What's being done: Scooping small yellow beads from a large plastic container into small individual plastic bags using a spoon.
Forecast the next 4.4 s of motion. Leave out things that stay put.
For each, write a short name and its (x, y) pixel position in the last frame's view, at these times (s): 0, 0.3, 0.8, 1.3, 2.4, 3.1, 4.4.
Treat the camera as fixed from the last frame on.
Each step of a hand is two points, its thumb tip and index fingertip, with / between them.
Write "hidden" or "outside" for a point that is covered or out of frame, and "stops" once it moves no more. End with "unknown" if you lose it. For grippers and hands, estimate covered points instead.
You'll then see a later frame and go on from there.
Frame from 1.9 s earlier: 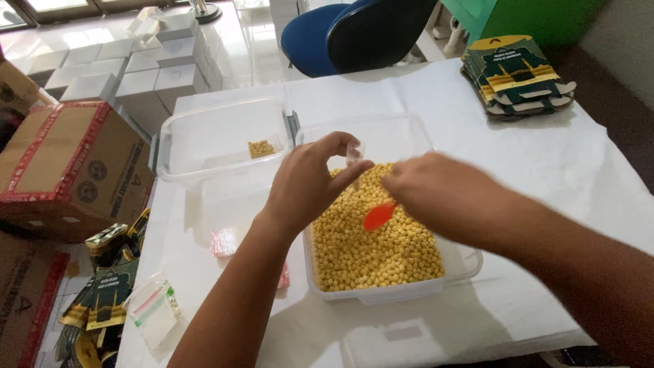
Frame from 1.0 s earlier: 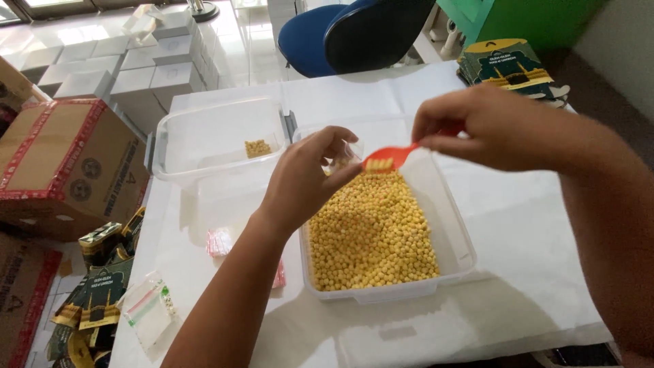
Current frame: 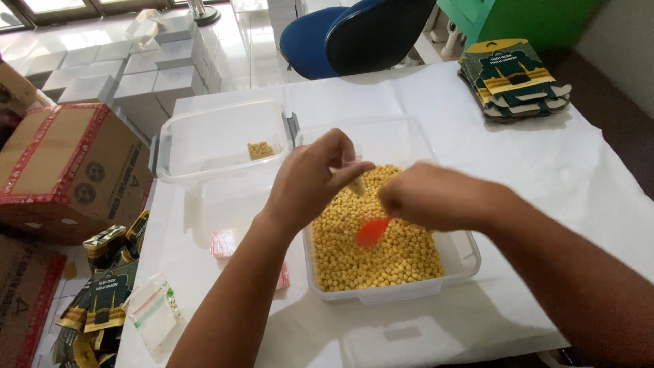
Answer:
orange plastic spoon: (386, 222) (379, 239) stops
small clear zip bag: (355, 176) (351, 173) (352, 168) (354, 164) (351, 167) (235, 105) (275, 174)
left hand: (370, 168)/(356, 162) (375, 168)/(351, 155) (374, 169)/(356, 147) (348, 144)/(351, 145) (339, 145)/(340, 151) (231, 116)/(220, 76) (228, 253)/(223, 267)
right hand: (392, 211)/(394, 222) (371, 180)/(374, 162) (363, 159)/(362, 162) (366, 143)/(369, 144) (367, 147)/(377, 152) (370, 156)/(373, 166) (368, 163)/(374, 173)

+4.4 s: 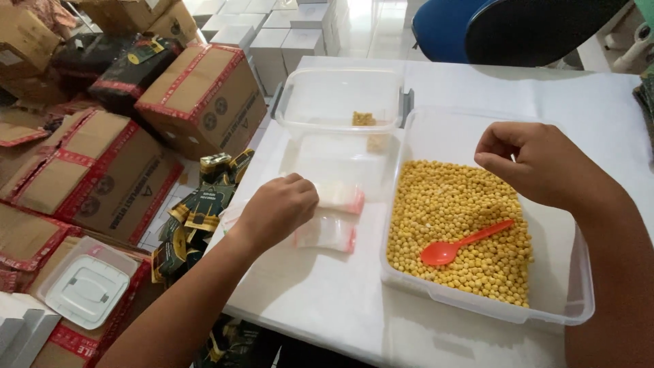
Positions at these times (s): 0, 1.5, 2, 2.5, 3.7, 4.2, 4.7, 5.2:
small clear zip bag: hidden (486, 126) (489, 129) (491, 136) (499, 135) (500, 139) (488, 139) (493, 143)
left hand: (311, 201)/(303, 211) (480, 125)/(477, 108) (502, 131)/(481, 140) (498, 131)/(483, 140) (507, 159)/(514, 115) (511, 159)/(521, 129) (503, 163)/(500, 127) (504, 162)/(508, 129)
right hand: (481, 159)/(484, 171) (493, 145)/(500, 150) (483, 144)/(488, 147) (492, 147)/(488, 155) (499, 137)/(514, 154) (498, 142)/(526, 158) (510, 202)/(492, 199) (478, 242)/(474, 243)

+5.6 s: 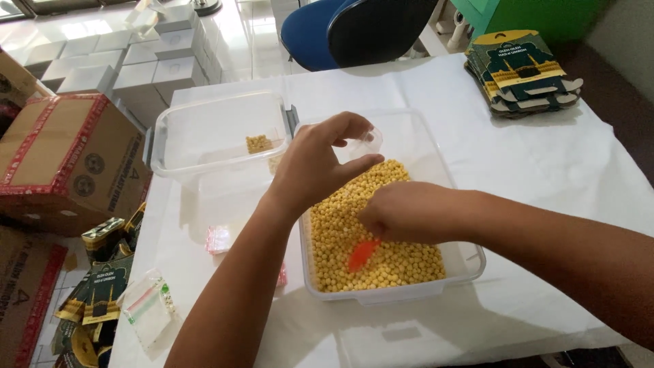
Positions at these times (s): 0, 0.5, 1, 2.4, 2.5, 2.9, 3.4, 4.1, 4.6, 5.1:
orange plastic spoon: (375, 242) (366, 182) (369, 205) (430, 138) (431, 138) (427, 133) (425, 143) (388, 206) (438, 134) (429, 125)
small clear zip bag: (363, 143) (358, 134) (362, 140) (365, 161) (365, 161) (364, 160) (361, 139) (352, 121) (355, 141) (363, 155)
left hand: (378, 158)/(372, 128) (373, 150)/(366, 116) (373, 158)/(369, 121) (389, 174)/(375, 147) (390, 174)/(376, 146) (389, 174)/(376, 147) (373, 149)/(363, 125) (363, 123)/(347, 102) (378, 150)/(363, 127) (389, 168)/(372, 139)
right hand: (386, 234)/(385, 238) (378, 182)/(377, 189) (376, 200)/(376, 204) (442, 135)/(447, 141) (439, 136)/(445, 141) (435, 130)/(441, 135) (443, 142)/(443, 165) (394, 200)/(392, 208) (451, 135)/(447, 137) (438, 122)/(442, 132)

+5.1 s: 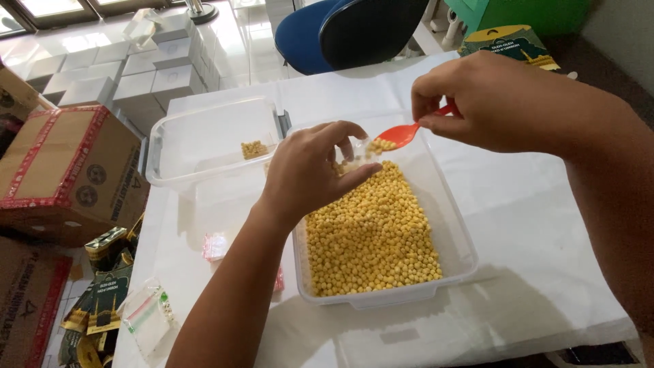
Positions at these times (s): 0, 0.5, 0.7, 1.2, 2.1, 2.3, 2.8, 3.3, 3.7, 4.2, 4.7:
orange plastic spoon: (417, 126) (410, 126) (398, 126) (378, 211) (421, 147) (431, 118) (414, 132) (417, 129) (411, 128) (418, 122) (379, 220)
small clear zip bag: (355, 157) (354, 159) (356, 156) (339, 131) (343, 147) (347, 154) (350, 161) (351, 160) (353, 161) (350, 150) (341, 143)
left hand: (381, 169)/(363, 141) (380, 170)/(362, 143) (378, 171)/(364, 141) (340, 116)/(339, 102) (369, 155)/(355, 134) (376, 171)/(359, 140) (376, 171)/(361, 146) (377, 173)/(363, 145) (377, 172)/(365, 146) (364, 150)/(347, 133) (360, 147)/(344, 122)
right hand: (427, 122)/(432, 132) (426, 122)/(433, 129) (445, 120)/(432, 127) (382, 206)/(384, 212) (430, 147)/(438, 153) (446, 115)/(444, 116) (423, 129)/(432, 138) (426, 124)/(438, 131) (423, 120)/(435, 132) (451, 117)/(452, 132) (385, 161)/(376, 155)

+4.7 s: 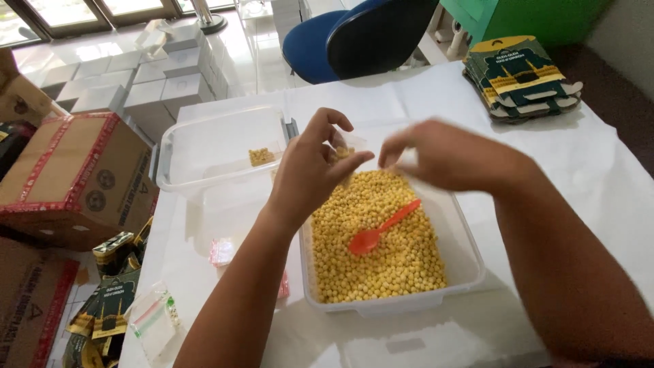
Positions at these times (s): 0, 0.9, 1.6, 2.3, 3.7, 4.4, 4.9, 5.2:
small clear zip bag: (345, 153) (362, 148) (364, 152) (356, 137) (270, 153) stops
small clear zip bag: hidden hidden hidden hidden hidden (241, 292) (329, 188) (350, 148)
left hand: (364, 158)/(349, 132) (347, 131)/(353, 132) (355, 131)/(356, 137) (358, 138)/(343, 124) (245, 252)/(249, 258) (233, 311)/(224, 305) (324, 188)/(322, 188) (366, 163)/(363, 120)
right hand: (389, 171)/(379, 165) (367, 127)/(369, 129) (360, 133)/(366, 136) (369, 119)/(373, 120) (356, 151)/(364, 153) (356, 152)/(366, 154) (370, 120)/(376, 133) (365, 154)/(366, 142)

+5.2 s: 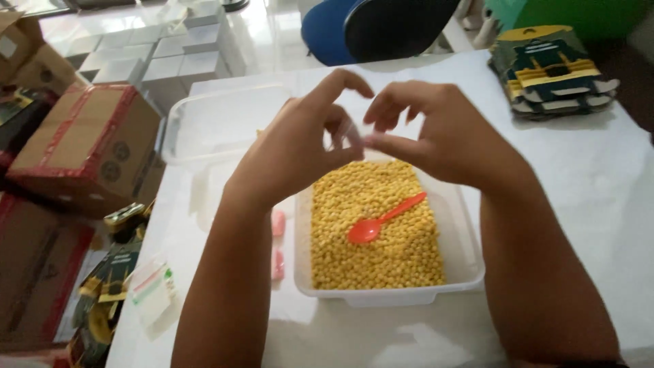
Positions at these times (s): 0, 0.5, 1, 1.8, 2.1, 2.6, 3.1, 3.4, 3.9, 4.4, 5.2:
small clear zip bag: (352, 135) (356, 139) (357, 138) (363, 130) (367, 119) (367, 129) (357, 116) (362, 126) (364, 130) (376, 125) (379, 137)
left hand: (367, 151)/(366, 105) (355, 143)/(358, 110) (348, 141)/(354, 146) (378, 139)/(352, 162) (361, 134)/(379, 127) (365, 139)/(371, 143) (360, 133)/(360, 151) (357, 125)/(359, 137) (359, 138)/(355, 150) (377, 155)/(372, 97) (395, 158)/(390, 126)
right hand: (367, 142)/(369, 129) (364, 144)/(367, 146) (363, 146)/(364, 146) (352, 144)/(366, 151) (358, 149)/(367, 156) (361, 137)/(374, 160) (368, 130)/(375, 139) (367, 137)/(363, 131) (369, 130)/(382, 140) (375, 125)/(379, 141) (385, 136)/(398, 148)

